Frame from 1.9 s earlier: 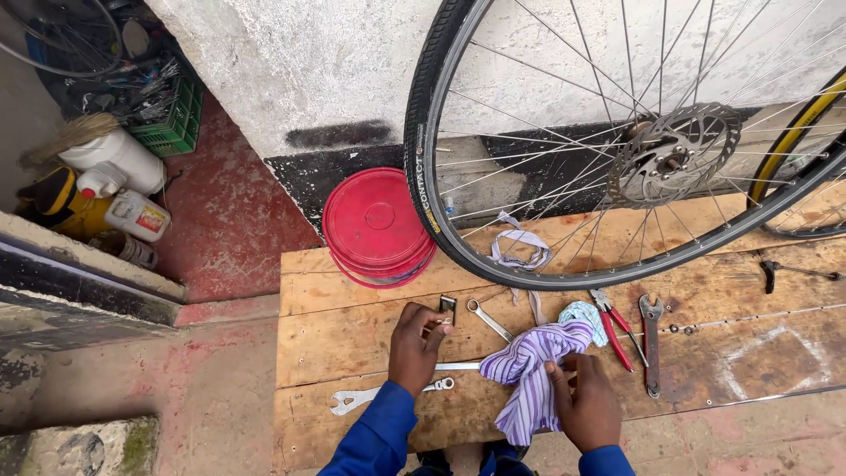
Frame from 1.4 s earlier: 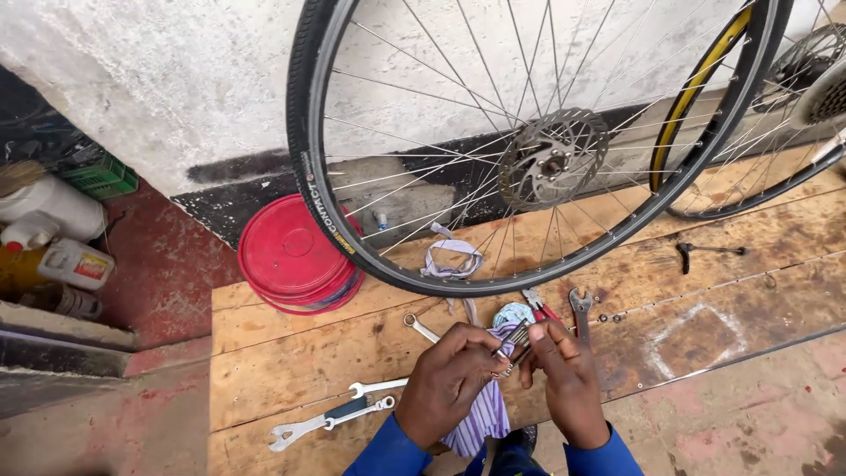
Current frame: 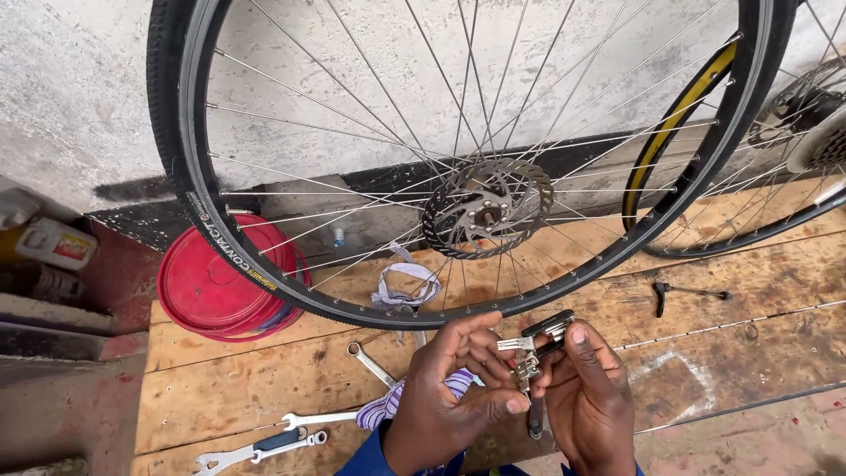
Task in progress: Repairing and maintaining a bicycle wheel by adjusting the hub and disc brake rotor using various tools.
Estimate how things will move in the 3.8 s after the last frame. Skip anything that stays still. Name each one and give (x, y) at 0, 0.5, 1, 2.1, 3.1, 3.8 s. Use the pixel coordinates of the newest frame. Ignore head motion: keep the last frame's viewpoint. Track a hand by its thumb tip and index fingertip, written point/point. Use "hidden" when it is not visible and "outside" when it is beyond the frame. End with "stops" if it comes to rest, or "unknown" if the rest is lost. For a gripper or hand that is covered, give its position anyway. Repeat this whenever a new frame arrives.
black and silver folding multi-tool: (539, 340) (534, 346) (543, 360) (540, 399) (525, 387) (525, 369)
left hand: (525, 394)/(498, 313) (503, 361)/(484, 316) (509, 372)/(490, 320) (503, 375)/(513, 372) (496, 382)/(507, 371) (486, 380)/(489, 325)
right hand: (574, 330)/(560, 344) (553, 355)/(547, 333) (556, 368)/(555, 344) (554, 394)/(568, 348) (545, 371)/(536, 360) (541, 374)/(538, 356)

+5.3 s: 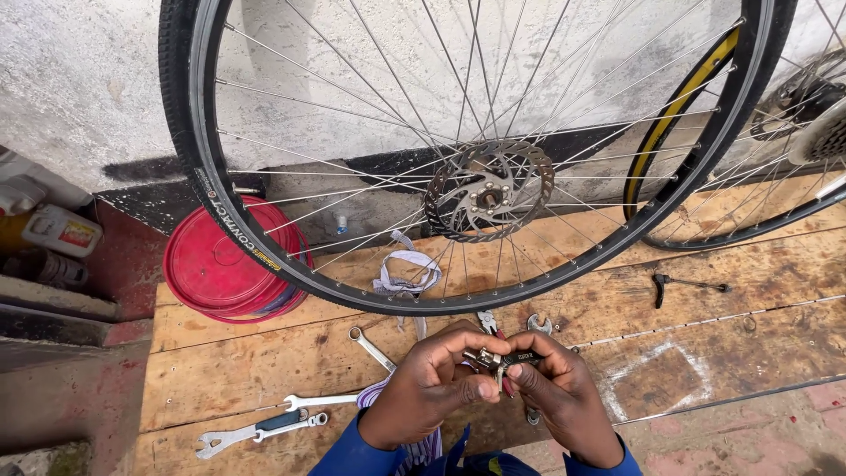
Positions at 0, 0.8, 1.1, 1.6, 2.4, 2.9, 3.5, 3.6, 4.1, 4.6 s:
black and silver folding multi-tool: (502, 361) (498, 354) (500, 352) (504, 351) (508, 355) (506, 364) (500, 383) (498, 382) (490, 393) (493, 373)
left hand: (498, 380)/(511, 350) (489, 352)/(487, 333) (489, 366)/(492, 326) (480, 353)/(492, 328) (465, 332)/(468, 317) (481, 348)/(507, 338) (477, 365)/(507, 354) (476, 365)/(505, 357) (476, 370)/(472, 386) (464, 341)/(466, 354)
right hand: (512, 364)/(496, 354) (517, 374)/(497, 327) (512, 362)/(495, 340) (518, 360)/(501, 339) (521, 363)/(513, 344) (513, 369)/(512, 349) (512, 388)/(512, 370) (508, 390)/(509, 371) (503, 403)/(499, 386) (508, 376)/(509, 373)

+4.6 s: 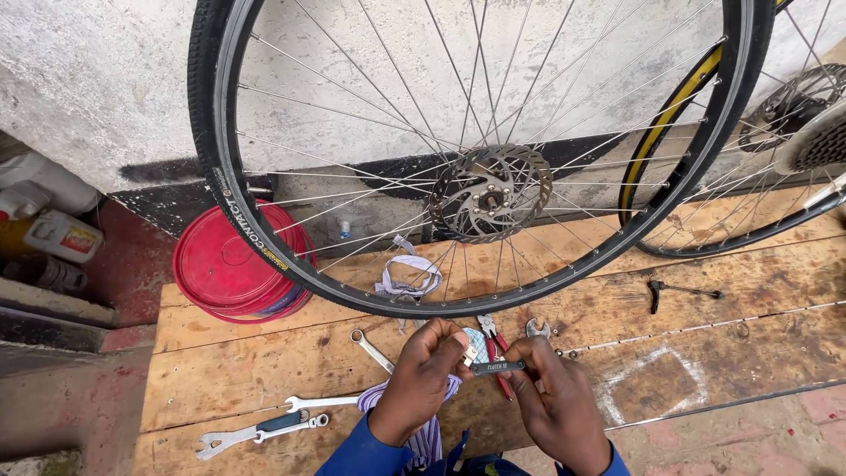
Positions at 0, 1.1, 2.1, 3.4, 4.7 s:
black and silver folding multi-tool: (493, 365) (491, 359) (510, 360) (491, 367) (469, 349)
left hand: (466, 335)/(468, 347) (459, 320)/(465, 330) (487, 342)/(490, 331) (489, 326)/(500, 322) (466, 307)/(499, 318)
right hand: (508, 368)/(509, 365) (490, 374)/(485, 346) (509, 369)/(526, 365) (498, 378)/(518, 383) (482, 346)/(485, 330)

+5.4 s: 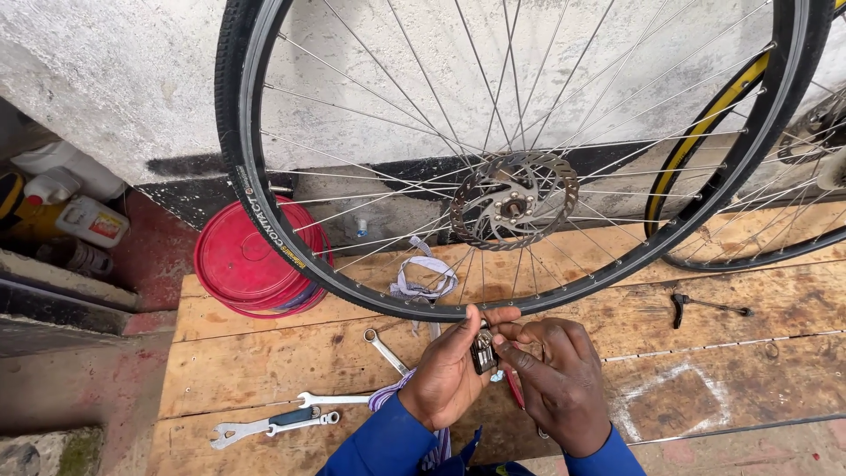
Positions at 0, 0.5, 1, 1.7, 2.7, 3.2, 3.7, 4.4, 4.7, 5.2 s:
black and silver folding multi-tool: (484, 350) (476, 340) (499, 353) (495, 371) (492, 386) (487, 383) (467, 379) (486, 391) (488, 391) (477, 388)
left hand: (471, 308)/(519, 314) (459, 300)/(509, 302) (481, 314)/(540, 328) (475, 331)/(543, 347) (485, 342)/(489, 421) (488, 332)/(480, 366) (434, 322)/(501, 361) (473, 337)/(544, 362) (474, 335)/(534, 366) (457, 321)/(484, 365)
right hand: (512, 356)/(499, 340) (497, 368)/(489, 339) (520, 361)/(517, 344) (512, 384)/(516, 368) (511, 393)/(502, 370) (520, 408)/(506, 384) (502, 423)/(479, 402) (499, 403)/(491, 404) (500, 396)/(499, 419) (497, 392)/(505, 421)

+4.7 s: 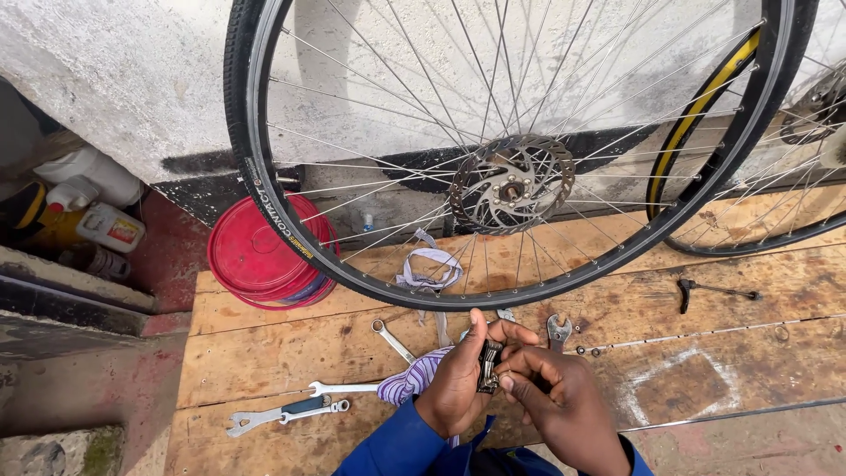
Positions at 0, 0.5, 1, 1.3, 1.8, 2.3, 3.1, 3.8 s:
black and silver folding multi-tool: (489, 366) (479, 364) (471, 366) (473, 372) (478, 383) (501, 374) (496, 378) (491, 368)
left hand: (475, 312)/(534, 342) (458, 301)/(485, 342) (439, 310)/(474, 352) (447, 305)/(482, 359) (458, 309)/(488, 365) (506, 379)/(507, 369) (493, 366)/(492, 401) (481, 349)/(495, 408)
right hand: (502, 371)/(501, 394) (498, 369)/(507, 396) (491, 379)/(502, 413) (485, 396)/(479, 388) (491, 401)/(483, 392) (525, 367)/(528, 409) (498, 399)/(502, 373) (501, 383)/(498, 356)

